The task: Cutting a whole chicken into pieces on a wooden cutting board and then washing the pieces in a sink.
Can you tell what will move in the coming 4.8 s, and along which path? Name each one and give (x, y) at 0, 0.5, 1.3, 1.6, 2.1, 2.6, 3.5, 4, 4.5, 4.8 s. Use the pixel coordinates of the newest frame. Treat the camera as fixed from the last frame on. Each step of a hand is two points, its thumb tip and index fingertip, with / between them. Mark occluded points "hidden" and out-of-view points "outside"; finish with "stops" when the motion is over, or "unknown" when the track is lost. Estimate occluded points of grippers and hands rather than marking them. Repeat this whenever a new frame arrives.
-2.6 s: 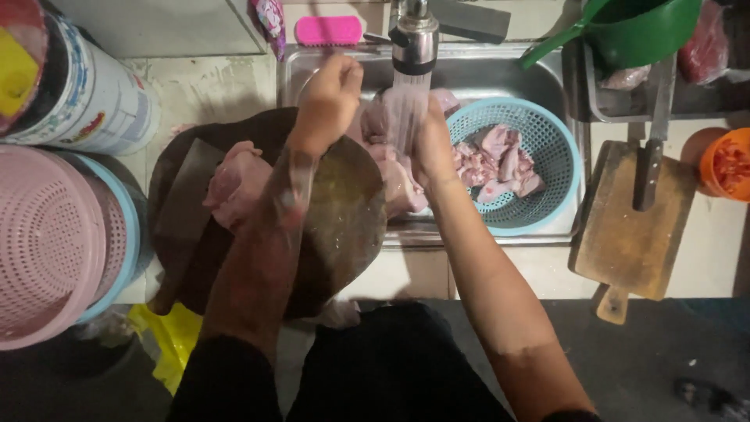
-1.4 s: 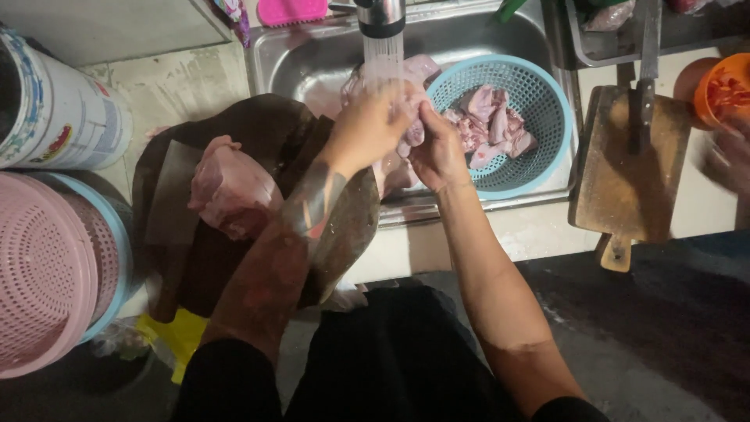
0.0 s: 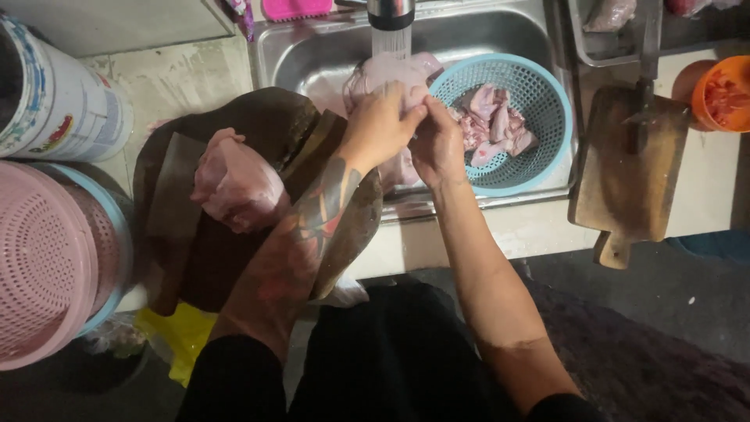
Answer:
small raw chicken piece: (415, 103) (420, 129) (427, 128) (430, 128) (436, 127) (427, 121) (422, 111) (435, 112) (427, 111) (428, 107)
left hand: (419, 111)/(404, 104) (401, 80)/(405, 105) (363, 13)/(341, 9) (383, 11)/(381, 20) (426, 114)/(444, 96) (411, 108)/(404, 109) (410, 90)/(419, 95) (425, 109)/(416, 102) (416, 102)/(421, 108) (438, 100)/(423, 112)
right hand: (430, 100)/(420, 104) (425, 120)/(433, 120) (427, 133)/(425, 110) (428, 137)/(422, 104) (441, 134)/(435, 107) (422, 116)/(421, 105) (423, 120)/(426, 117) (444, 115)/(444, 109) (436, 99)/(432, 102) (432, 102)/(428, 101)

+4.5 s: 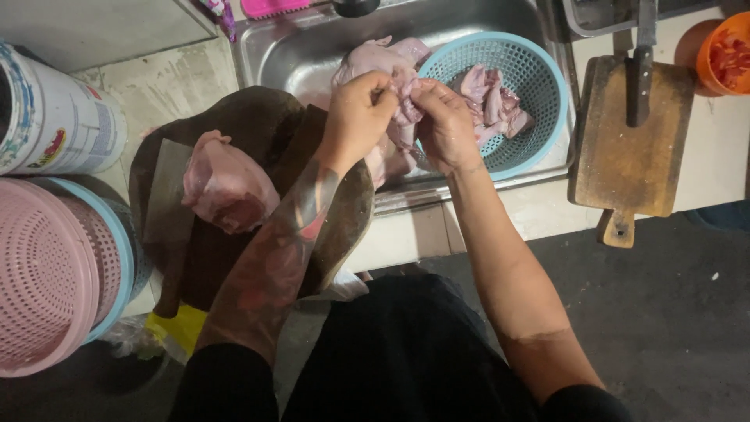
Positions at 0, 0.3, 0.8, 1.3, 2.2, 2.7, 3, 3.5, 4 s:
left hand: (392, 94)/(398, 100) (412, 90)/(399, 104) (397, 82)/(392, 104) (415, 95)/(409, 97) (387, 77)/(384, 98) (387, 86)/(388, 99) (392, 82)/(397, 96) (401, 93)/(411, 64) (408, 83)/(411, 87)
right hand: (410, 90)/(407, 93) (407, 93)/(403, 92) (422, 81)/(418, 81) (414, 78)/(410, 84) (401, 87)/(404, 92) (404, 88)/(411, 96) (416, 84)/(407, 101) (421, 95)/(418, 100) (415, 81)/(412, 102)

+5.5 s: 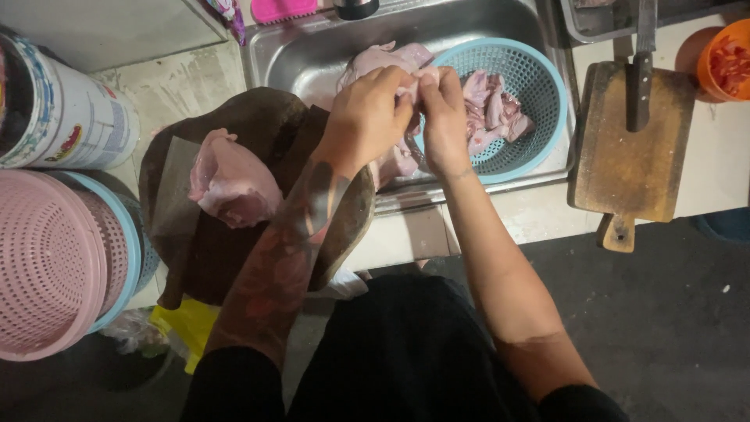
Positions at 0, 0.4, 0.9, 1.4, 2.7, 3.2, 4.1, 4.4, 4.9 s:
small raw chicken piece: (417, 89) (419, 71) (434, 86) (421, 90) (474, 120) (407, 113) (399, 121) (412, 119) (405, 133)
left hand: (407, 95)/(406, 87) (402, 96)/(398, 100) (385, 97)/(389, 108) (376, 73)/(384, 76) (140, 146)/(126, 167) (194, 127)/(199, 113) (367, 107)/(379, 127) (353, 114)/(363, 125) (389, 147)/(390, 124)
right hand: (425, 78)/(427, 88) (421, 59)/(426, 78) (460, 36)/(455, 49) (449, 49)/(440, 59) (505, 85)/(482, 84) (434, 74)/(415, 91) (396, 140)/(394, 136) (423, 135)/(403, 123) (423, 120)/(391, 135)

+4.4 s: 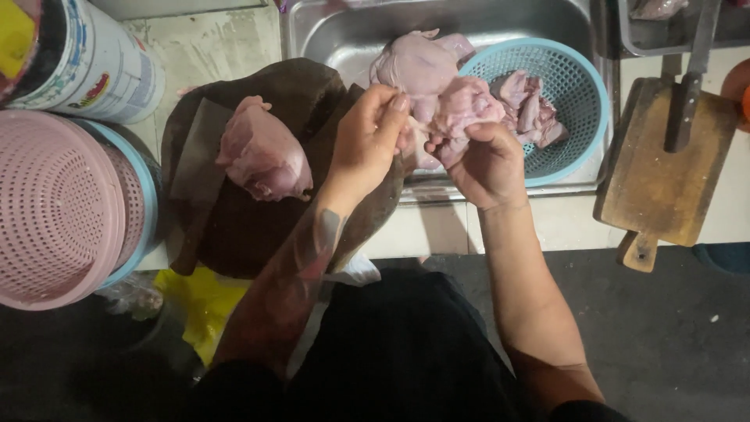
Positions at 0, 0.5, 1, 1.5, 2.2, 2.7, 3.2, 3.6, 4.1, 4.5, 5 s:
small raw chicken piece: (464, 111) (455, 125) (442, 135) (448, 119) (440, 101) (451, 98) (446, 105) (424, 111) (428, 106) (429, 90) (433, 78)
left hand: (404, 99)/(409, 111) (438, 138)/(444, 114) (434, 141)/(432, 113) (424, 123)/(411, 115) (423, 132)/(414, 134) (425, 120)/(413, 124) (379, 97)/(365, 107) (383, 72)/(401, 82) (417, 62)/(419, 83) (408, 76)/(403, 98) (334, 80)/(331, 100)
right hand: (472, 130)/(454, 115) (474, 114)/(437, 126) (456, 110)/(426, 141) (459, 107)/(436, 138) (433, 103)/(427, 135) (430, 109)/(432, 133) (440, 117)/(455, 143) (433, 110)/(424, 141) (420, 102)/(420, 92) (430, 79)/(433, 82) (439, 79)/(436, 70)

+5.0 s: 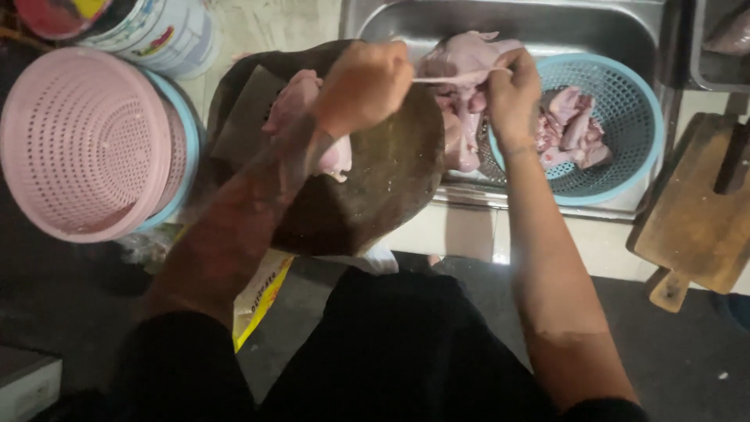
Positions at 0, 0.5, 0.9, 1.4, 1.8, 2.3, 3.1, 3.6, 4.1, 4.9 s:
small raw chicken piece: (492, 77) (520, 120) (508, 119) (484, 103) (475, 118) (469, 125) (440, 124) (452, 112) (389, 122) (417, 147)
strip of chicken skin: (436, 80) (365, 69) (311, 61) (244, 52) stops
left hand: (397, 63)/(389, 82) (218, 30)/(218, 34) (226, 42)/(197, 30) (464, 125)/(456, 73) (458, 102)/(460, 94) (441, 78)/(441, 91) (433, 97)/(435, 102) (289, 175)/(265, 144) (301, 196)/(285, 166) (382, 179)/(387, 182)
right hand: (499, 79)/(497, 70) (526, 107)/(549, 93) (515, 134)/(525, 101) (482, 113)/(504, 83) (486, 115)/(501, 97) (481, 123)/(473, 105) (440, 145)/(439, 108) (440, 121)/(443, 108) (397, 134)/(382, 111) (438, 146)/(415, 145)

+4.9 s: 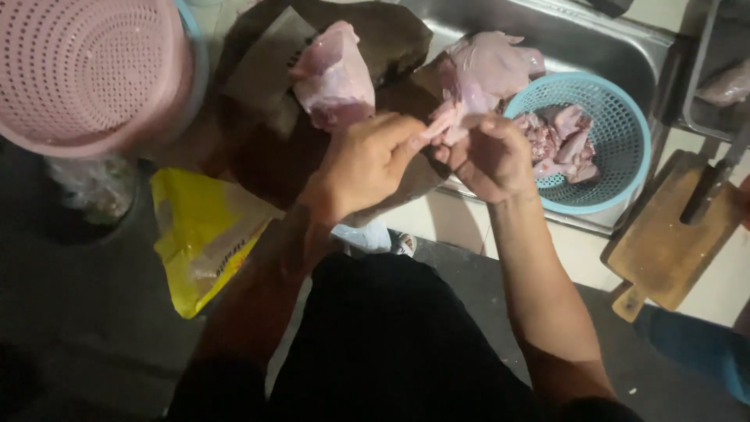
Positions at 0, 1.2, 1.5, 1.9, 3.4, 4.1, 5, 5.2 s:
small raw chicken piece: (457, 117) (419, 154) (436, 166) (427, 144) (412, 150) (448, 117) (415, 144) (413, 145)
cleaver with wooden handle: (267, 66) (267, 66) (267, 66) (267, 66) (267, 66) (264, 64) (430, 96) (433, 125)
left hand: (421, 141)/(423, 146) (379, 118)/(380, 120) (415, 154)/(434, 147) (394, 124)/(409, 126) (387, 131)/(400, 126) (253, 143)/(229, 119) (374, 185)/(374, 129) (383, 186)/(380, 156)
right hand: (474, 123)/(449, 119) (424, 143)/(413, 171) (445, 162)/(423, 178) (461, 138)/(455, 141) (402, 155)/(402, 136) (444, 140)/(450, 114) (418, 159)/(427, 151) (414, 161)/(429, 155)

